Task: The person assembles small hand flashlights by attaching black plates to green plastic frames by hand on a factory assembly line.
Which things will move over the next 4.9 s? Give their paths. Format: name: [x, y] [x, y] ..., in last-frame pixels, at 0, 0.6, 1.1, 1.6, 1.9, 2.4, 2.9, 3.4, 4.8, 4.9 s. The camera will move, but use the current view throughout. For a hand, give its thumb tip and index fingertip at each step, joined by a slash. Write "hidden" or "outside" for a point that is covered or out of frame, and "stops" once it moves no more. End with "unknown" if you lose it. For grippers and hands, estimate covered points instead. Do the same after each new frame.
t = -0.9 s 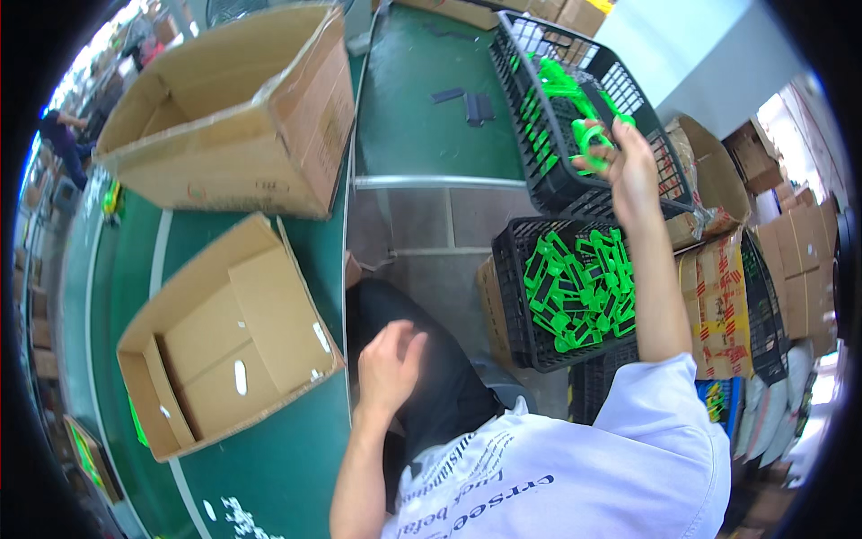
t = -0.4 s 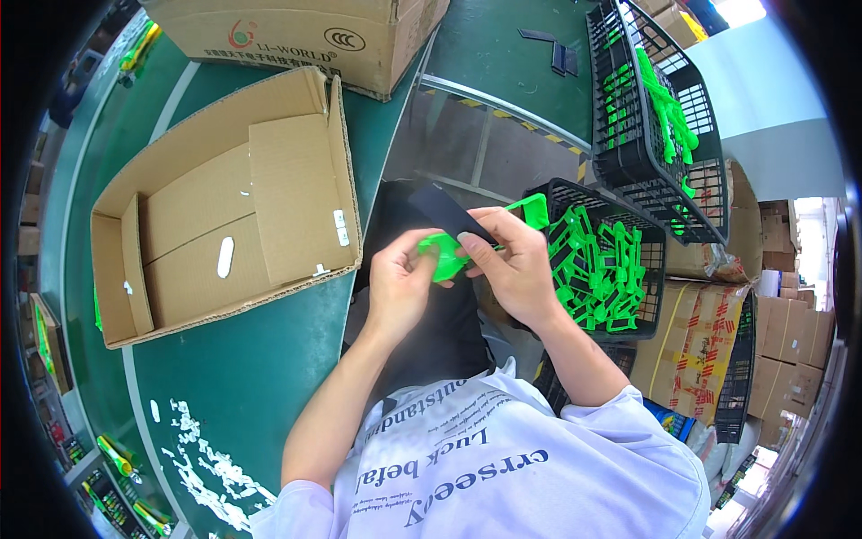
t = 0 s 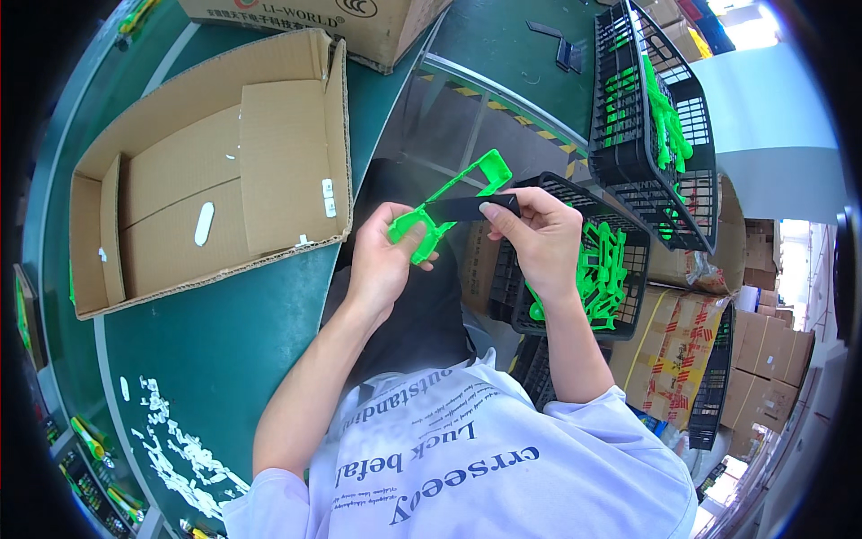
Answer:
black rectangular plate: [471, 208] [485, 214] [548, 37] outside stops
black rectangular plate: [563, 54] [563, 54] [562, 51] [562, 48] [560, 50] [562, 59] [486, 153] [476, 173] [477, 168] [473, 178]
right hand: [484, 211]/[488, 200] [510, 204]/[508, 198] [571, 61]/[556, 60] [557, 56]/[569, 73] [549, 60]/[557, 70] [575, 67]/[570, 70] [512, 152]/[527, 124] [497, 173]/[499, 136] [504, 169]/[506, 161] [502, 170]/[503, 163]

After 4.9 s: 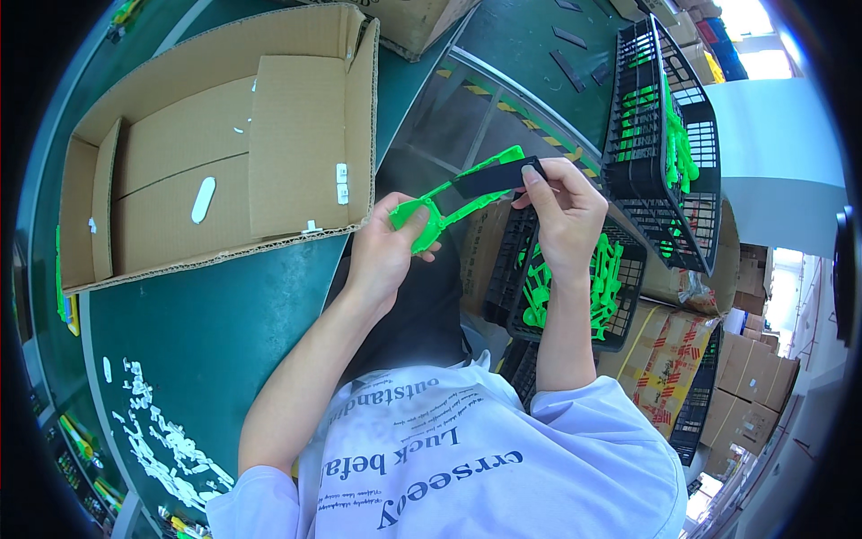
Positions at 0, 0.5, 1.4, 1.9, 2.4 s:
green plastic frame: [459, 198] [461, 199] [488, 240] [481, 243] [573, 257]
black rectangular plate: [496, 178] [476, 195] [497, 239] [486, 242] hidden
left hand: [427, 206]/[430, 215] [427, 207]/[428, 218] [456, 237]/[455, 242] [462, 243]/[434, 248] [486, 256]/[460, 234]
right hand: [525, 173]/[526, 165] [496, 192]/[513, 171] [529, 231]/[546, 227] [519, 241]/[537, 236] [562, 291]/[558, 291]

